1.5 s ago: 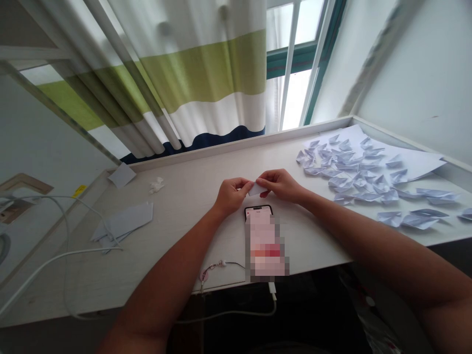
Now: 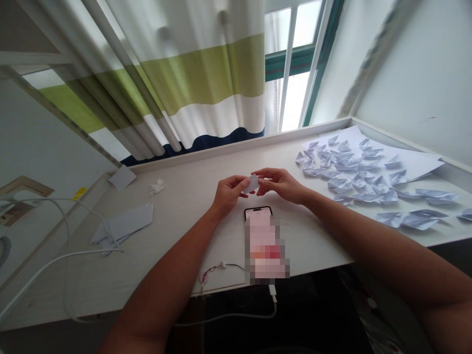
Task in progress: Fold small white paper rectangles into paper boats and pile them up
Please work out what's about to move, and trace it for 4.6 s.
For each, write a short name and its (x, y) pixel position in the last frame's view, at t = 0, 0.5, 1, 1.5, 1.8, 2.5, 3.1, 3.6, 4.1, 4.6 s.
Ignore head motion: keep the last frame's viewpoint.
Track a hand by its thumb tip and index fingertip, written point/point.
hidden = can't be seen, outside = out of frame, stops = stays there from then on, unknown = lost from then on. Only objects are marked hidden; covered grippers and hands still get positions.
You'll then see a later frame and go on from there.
right hand: (256, 182)/(249, 177) (254, 181)/(257, 186) (256, 181)/(252, 182) (252, 189)/(250, 184) (250, 191)/(250, 187) (253, 185)/(263, 193) (252, 184)/(260, 190) (254, 181)/(263, 190) (252, 185)/(263, 193) (252, 180)/(255, 181)

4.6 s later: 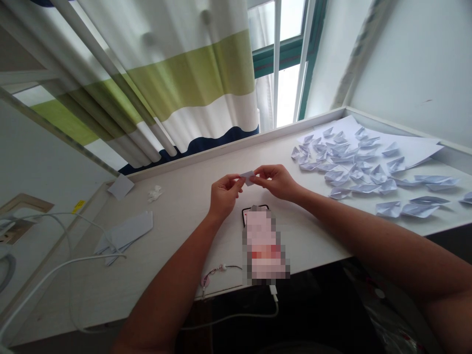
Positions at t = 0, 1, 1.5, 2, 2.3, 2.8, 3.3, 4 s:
left hand: (248, 178)/(243, 178) (252, 183)/(248, 182) (256, 188)/(253, 183) (255, 187)/(252, 183) (255, 187)/(251, 185) (256, 184)/(253, 188) (250, 183)/(248, 185) (251, 183)/(249, 180)

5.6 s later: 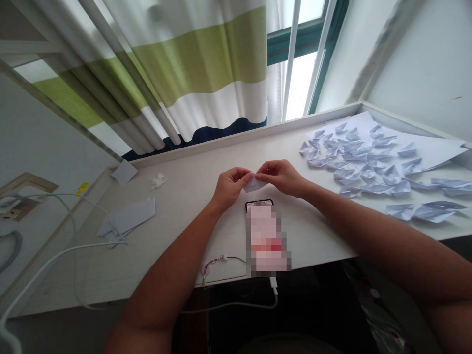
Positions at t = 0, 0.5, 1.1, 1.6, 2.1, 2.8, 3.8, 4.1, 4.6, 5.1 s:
small folded white paper: (254, 184) (252, 182) (249, 182) (254, 177) (254, 179) (254, 178) (253, 178) (253, 172) (255, 171) (252, 168)
left hand: (256, 175)/(252, 176) (254, 172)/(250, 175) (255, 178)/(249, 173) (259, 179)/(252, 171) (260, 180)/(255, 177) (257, 174)/(249, 178) (261, 181)/(258, 184) (253, 173)/(247, 169) (255, 183)/(253, 171) (254, 171)/(245, 164)
right hand: (253, 177)/(257, 178) (253, 189)/(252, 179) (254, 188)/(252, 189) (256, 175)/(259, 177) (253, 176)/(259, 179) (252, 175)/(262, 181) (255, 173)/(259, 177) (257, 170)/(260, 166) (264, 176)/(258, 170) (258, 173)/(265, 169)

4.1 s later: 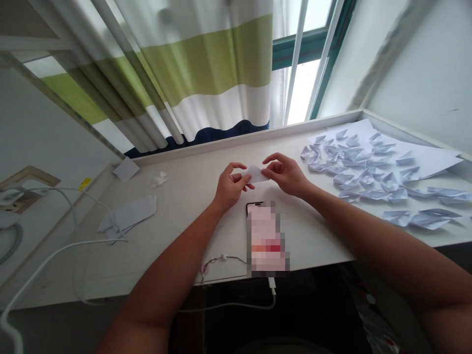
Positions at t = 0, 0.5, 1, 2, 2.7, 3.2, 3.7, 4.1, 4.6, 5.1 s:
left hand: (255, 174)/(249, 171) (256, 184)/(255, 173) (256, 172)/(247, 166) (260, 175)/(256, 178) (256, 169)/(248, 173) (260, 174)/(253, 177) (260, 174)/(250, 177) (257, 178)/(253, 179) (260, 178)/(252, 174) (260, 177)/(256, 173)
right hand: (259, 172)/(262, 168) (266, 178)/(260, 172) (260, 175)/(267, 171) (256, 178)/(262, 182) (256, 175)/(257, 170) (258, 172)/(262, 172) (256, 174)/(255, 171) (257, 175)/(262, 178) (256, 176)/(260, 175) (255, 176)/(259, 179)

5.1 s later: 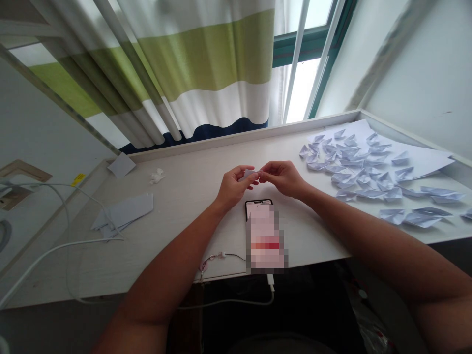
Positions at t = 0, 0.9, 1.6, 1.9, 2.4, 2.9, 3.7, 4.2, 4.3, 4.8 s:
small folded white paper: (250, 176) (250, 176) (253, 165) (253, 165) (251, 165) (253, 164) (251, 164) (250, 166) (252, 167) (256, 165)
left hand: (260, 174)/(256, 171) (259, 174)/(257, 179) (252, 168)/(242, 169) (252, 167)/(244, 167) (253, 167)/(244, 170) (251, 165)/(246, 169) (253, 167)/(244, 170) (250, 166)/(238, 163) (253, 167)/(242, 167) (251, 163)/(249, 166)
right hand: (255, 174)/(259, 177) (254, 178)/(258, 183) (258, 166)/(261, 174) (258, 167)/(260, 175) (257, 166)/(259, 173) (260, 163)/(261, 169) (259, 164)/(260, 171) (257, 169)/(258, 175) (256, 170)/(259, 177) (258, 167)/(259, 176)

